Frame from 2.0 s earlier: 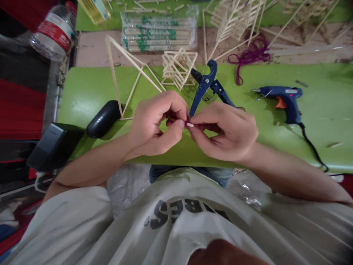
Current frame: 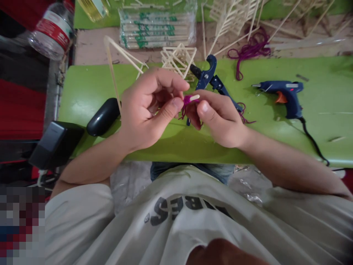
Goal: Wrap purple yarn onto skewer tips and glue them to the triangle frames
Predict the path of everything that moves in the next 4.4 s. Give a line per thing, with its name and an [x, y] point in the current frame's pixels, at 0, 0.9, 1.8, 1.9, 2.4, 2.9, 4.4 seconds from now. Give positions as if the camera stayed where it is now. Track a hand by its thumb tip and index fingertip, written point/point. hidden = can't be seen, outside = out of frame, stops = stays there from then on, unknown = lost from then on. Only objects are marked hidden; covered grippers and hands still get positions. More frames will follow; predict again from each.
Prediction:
short wooden skewer: [189, 100] [176, 82] [153, 62] [147, 57] [139, 52] [135, 49] hidden
purple yarn strand: [187, 102] [181, 96] [173, 96] [171, 94] [168, 91] [167, 91] [175, 118]
left hand: [189, 105]/[188, 91] [176, 85]/[187, 81] [153, 66]/[166, 70] [145, 63]/[160, 65] [141, 52]/[151, 59] [147, 57]/[151, 56] unknown
right hand: [197, 109]/[184, 115] [192, 104]/[185, 124] [184, 112]/[188, 128] [183, 110]/[190, 128] [187, 104]/[188, 126] [185, 108]/[185, 126] [198, 121]/[205, 132]

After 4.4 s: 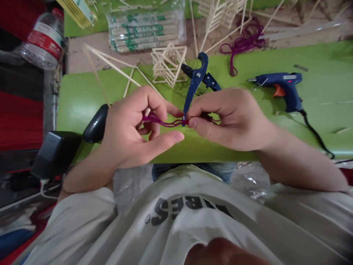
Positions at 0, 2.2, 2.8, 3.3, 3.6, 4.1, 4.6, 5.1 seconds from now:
short wooden skewer: hidden [154, 123] [137, 105] [129, 94] [132, 98] [144, 105] [151, 107] [151, 106]
purple yarn strand: [164, 122] [180, 117] [168, 102] [159, 90] [162, 96] [170, 100] stops
blue pipe cutter: [199, 76] [199, 76] [205, 91] [211, 110] [187, 120] [185, 118] [185, 115] [184, 112]

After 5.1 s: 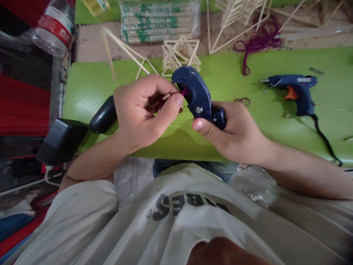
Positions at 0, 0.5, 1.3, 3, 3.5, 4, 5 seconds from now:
short wooden skewer: [165, 97] [165, 99] [156, 96] hidden [148, 81] [159, 48] hidden
purple yarn strand: [184, 93] [185, 95] [168, 113] [171, 126] [167, 101] [181, 82] [162, 43]
blue pipe cutter: [200, 105] [194, 110] [196, 110] hidden [231, 67] [209, 81] [209, 81]
left hand: [184, 94]/[178, 107] [184, 95]/[180, 108] [208, 125]/[172, 98] [189, 122]/[176, 127] [149, 72]/[168, 58] [199, 67]/[202, 39] unknown
right hand: [186, 132]/[210, 131] [184, 130]/[194, 130] [202, 123]/[204, 134] unknown

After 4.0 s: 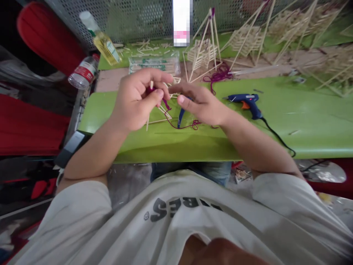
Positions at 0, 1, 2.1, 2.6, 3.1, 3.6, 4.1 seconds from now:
short wooden skewer: [151, 85] [138, 32] [191, 94] [178, 105] stops
purple yarn strand: [163, 99] [152, 85] [190, 96] [179, 109] [179, 108] stops
left hand: [170, 92]/[172, 81] [160, 52]/[172, 42] [188, 102]/[189, 96] [175, 110]/[177, 108] [175, 109]/[177, 107] [177, 110]/[179, 109] [174, 107]/[177, 106]
right hand: [175, 103]/[168, 98] [185, 99]/[180, 95] [191, 97]/[192, 100] [184, 106]/[181, 107] [185, 106]/[181, 107] [186, 106]/[181, 108] [186, 104]/[184, 104]

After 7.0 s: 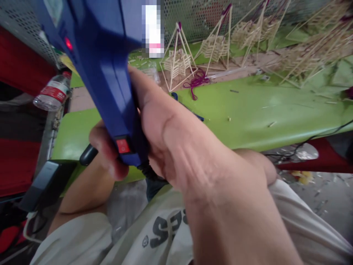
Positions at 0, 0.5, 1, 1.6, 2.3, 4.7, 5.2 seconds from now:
short wooden skewer: [154, 101] [153, 101] [152, 102] [156, 103] [157, 104] [159, 107] [159, 107]
blue hot glue gun: hidden hidden [181, 45] [189, 90] [179, 99] hidden hidden

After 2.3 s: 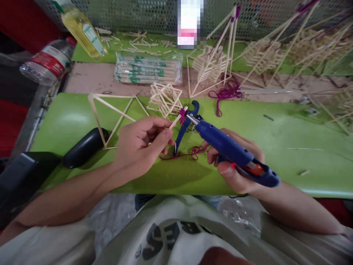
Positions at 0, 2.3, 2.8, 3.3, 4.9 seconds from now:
purple yarn strand: [183, 115] [185, 116] [185, 117] [185, 119] [187, 122]
blue hot glue gun: [232, 152] hidden hidden hidden [239, 154]

